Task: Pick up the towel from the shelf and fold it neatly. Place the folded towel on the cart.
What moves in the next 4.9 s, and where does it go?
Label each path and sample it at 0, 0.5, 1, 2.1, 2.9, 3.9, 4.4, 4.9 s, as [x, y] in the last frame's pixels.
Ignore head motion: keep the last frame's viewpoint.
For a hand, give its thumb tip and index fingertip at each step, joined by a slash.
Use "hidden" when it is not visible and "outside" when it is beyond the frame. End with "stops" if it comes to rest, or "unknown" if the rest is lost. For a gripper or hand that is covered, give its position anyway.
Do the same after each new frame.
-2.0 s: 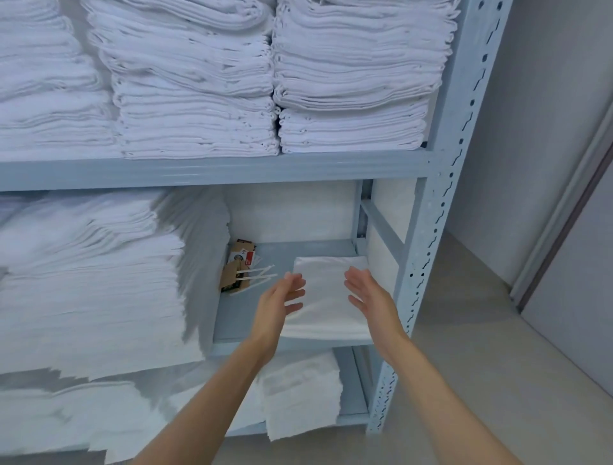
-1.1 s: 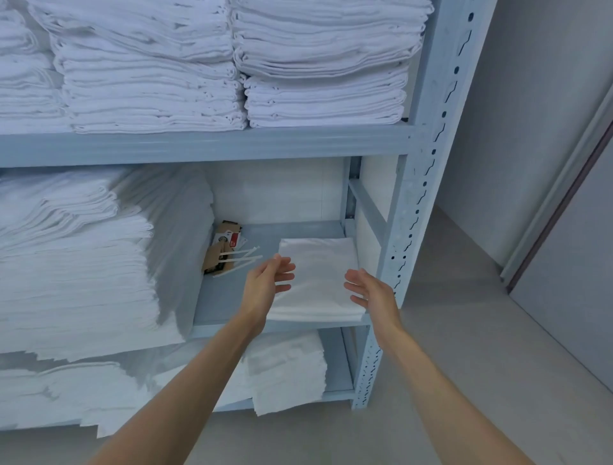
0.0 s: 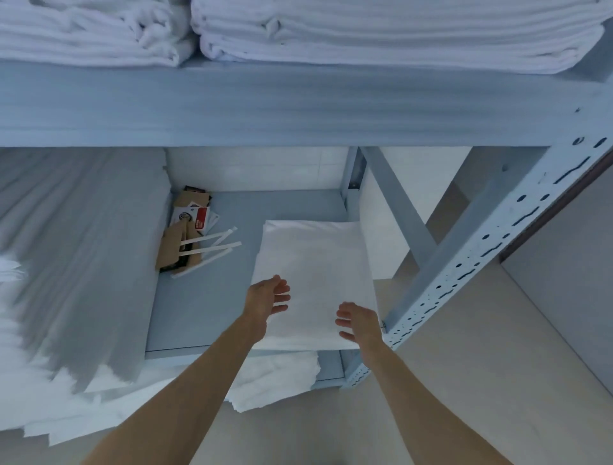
folded white towel: [314, 284] [314, 284] [305, 289] [263, 344] [264, 343] outside outside outside
left hand: [278, 279]/[287, 288] [282, 320]/[286, 322] [281, 328]/[271, 340] [199, 390]/[201, 400] [185, 386]/[198, 378] outside outside outside
right hand: [344, 312]/[337, 315] [350, 329]/[355, 350] [334, 342]/[337, 347] [266, 398]/[266, 400] [318, 360]/[316, 345] outside outside outside

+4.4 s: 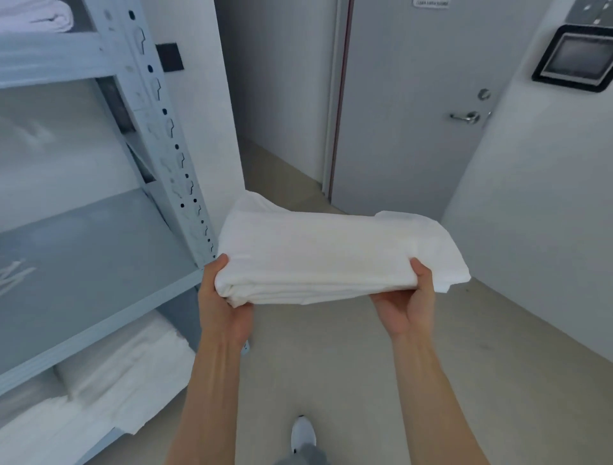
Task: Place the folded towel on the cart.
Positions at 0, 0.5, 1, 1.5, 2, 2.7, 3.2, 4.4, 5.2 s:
folded white towel: [333, 255] [366, 150] [377, 103] [338, 75] [307, 60] [273, 45] [258, 35] [211, 22] [188, 34]
left hand: [231, 257]/[246, 249] [303, 144]/[312, 139] [336, 98]/[343, 96] [306, 74]/[312, 72] [281, 57]/[284, 55] [253, 42]/[256, 42] [239, 32]/[242, 33] [198, 19]/[200, 17] [189, 32]/[186, 32]
right hand: [404, 259]/[395, 246] [415, 154]/[409, 152] [409, 102]/[402, 103] [362, 74]/[359, 73] [328, 59]/[325, 57] [289, 43]/[287, 44] [273, 36]/[271, 34] [224, 20]/[221, 20] [192, 36]/[188, 38]

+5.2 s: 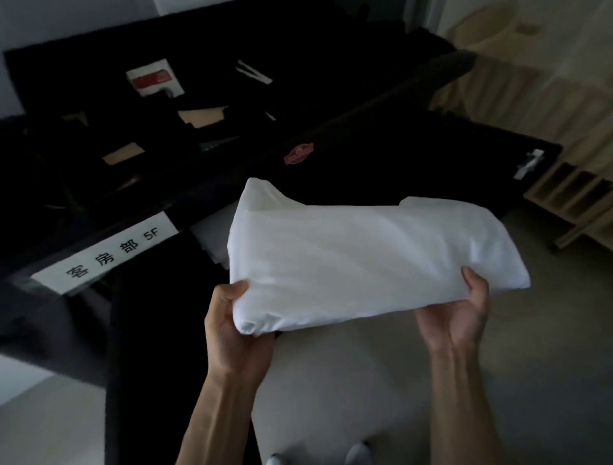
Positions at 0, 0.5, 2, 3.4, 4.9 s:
folded white towel: [369, 261] [347, 234] [323, 286] [294, 284] [296, 263]
left hand: [250, 287]/[274, 264] [262, 269]/[277, 260] [279, 323]/[285, 316] [259, 287]/[257, 293] [273, 278]/[266, 280]
right hand: [457, 267]/[444, 245] [428, 228]/[416, 214] [341, 273]/[336, 268] [304, 266]/[301, 262] [296, 265]/[296, 261]

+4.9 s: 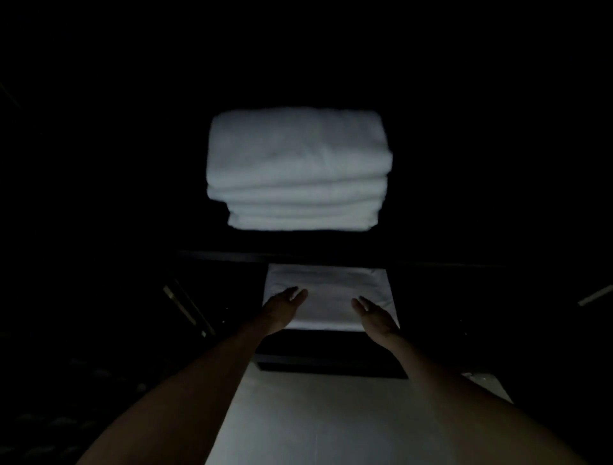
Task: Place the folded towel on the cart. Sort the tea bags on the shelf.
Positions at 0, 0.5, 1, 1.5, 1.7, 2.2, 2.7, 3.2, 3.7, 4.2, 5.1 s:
left hand: [303, 293]/[296, 289] [287, 220]/[302, 247] unknown
right hand: [352, 301]/[358, 295] [309, 217]/[284, 233] unknown

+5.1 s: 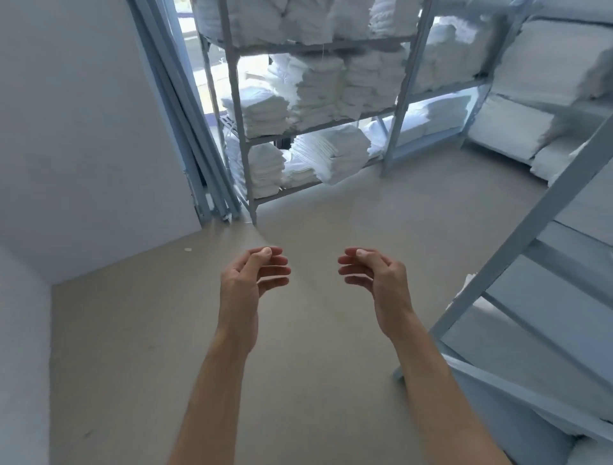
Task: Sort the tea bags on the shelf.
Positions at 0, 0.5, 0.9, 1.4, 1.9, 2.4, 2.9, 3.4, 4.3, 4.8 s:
wide brown paper packet: hidden hidden hidden outside outside outside outside outside outside [602, 281]
left hand: [268, 255]/[283, 256] [329, 147]/[338, 149] [377, 111]/[384, 111] [445, 84]/[448, 84] [513, 94]/[515, 98] [581, 124]/[579, 130] [598, 160]/[593, 162] [598, 216]/[595, 219] outside outside
right hand: [360, 255]/[345, 256] [378, 158]/[369, 157] [415, 128]/[407, 127] [471, 104]/[464, 104] [535, 120]/[530, 117] [587, 153]/[584, 149] [594, 165]/[592, 167] [601, 223]/[599, 226] [610, 267]/outside outside

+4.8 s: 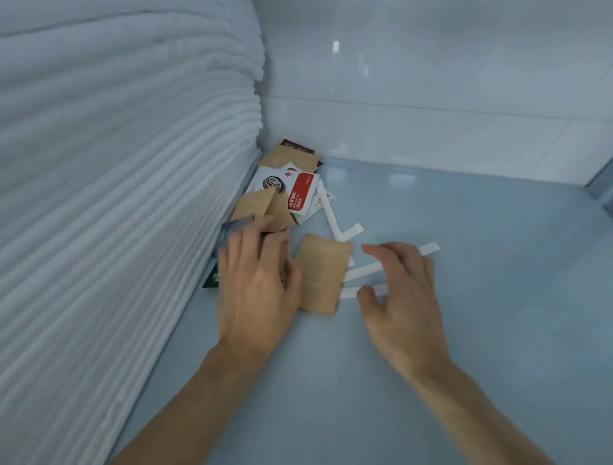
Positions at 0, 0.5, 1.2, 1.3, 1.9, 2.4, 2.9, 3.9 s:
white paper-wrapped stick: [388, 264] [418, 289] [563, 384] outside [603, 402] outside outside outside
white paper-wrapped stick: [352, 292] [376, 307] [473, 367] [493, 379] outside outside outside outside
blue-grey tea bag: [236, 230] [301, 266] [337, 273] stops
green and grey tea bags: [215, 276] [249, 303] [354, 322] [355, 321] [362, 364] [366, 332] [366, 332] [340, 320]
narrow brown paper packet: hidden [334, 251] [392, 283] stops
left hand: [281, 261]/[278, 242] [324, 315]/[324, 287] [350, 335]/[350, 289] [344, 336]/[349, 290] [361, 343]/[369, 325] outside outside [344, 333]/[325, 284]
right hand: [368, 288]/[363, 247] [391, 316]/[383, 295] [550, 382]/[529, 375] outside/[582, 392] [550, 456]/[537, 415] outside outside [384, 337]/[391, 265]

